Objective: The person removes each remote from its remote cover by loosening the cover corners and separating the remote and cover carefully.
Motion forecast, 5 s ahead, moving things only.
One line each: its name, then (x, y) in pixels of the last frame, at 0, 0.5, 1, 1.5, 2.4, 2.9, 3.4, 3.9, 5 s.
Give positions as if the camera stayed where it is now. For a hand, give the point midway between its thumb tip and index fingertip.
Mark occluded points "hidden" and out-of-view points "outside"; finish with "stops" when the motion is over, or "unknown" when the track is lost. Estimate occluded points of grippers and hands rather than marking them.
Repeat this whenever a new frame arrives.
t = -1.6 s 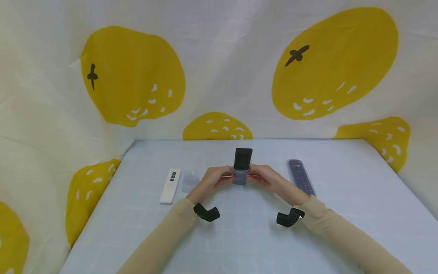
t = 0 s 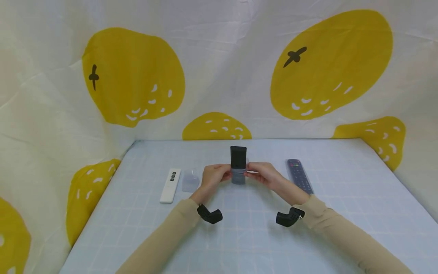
black remote control: hidden (239, 170) (239, 182) (238, 182) (242, 177) (238, 173) (239, 178) (235, 191) (240, 165)
translucent silicone remote cover: hidden (240, 164) (239, 170) (237, 170) (240, 168) (238, 181) (239, 172) stops

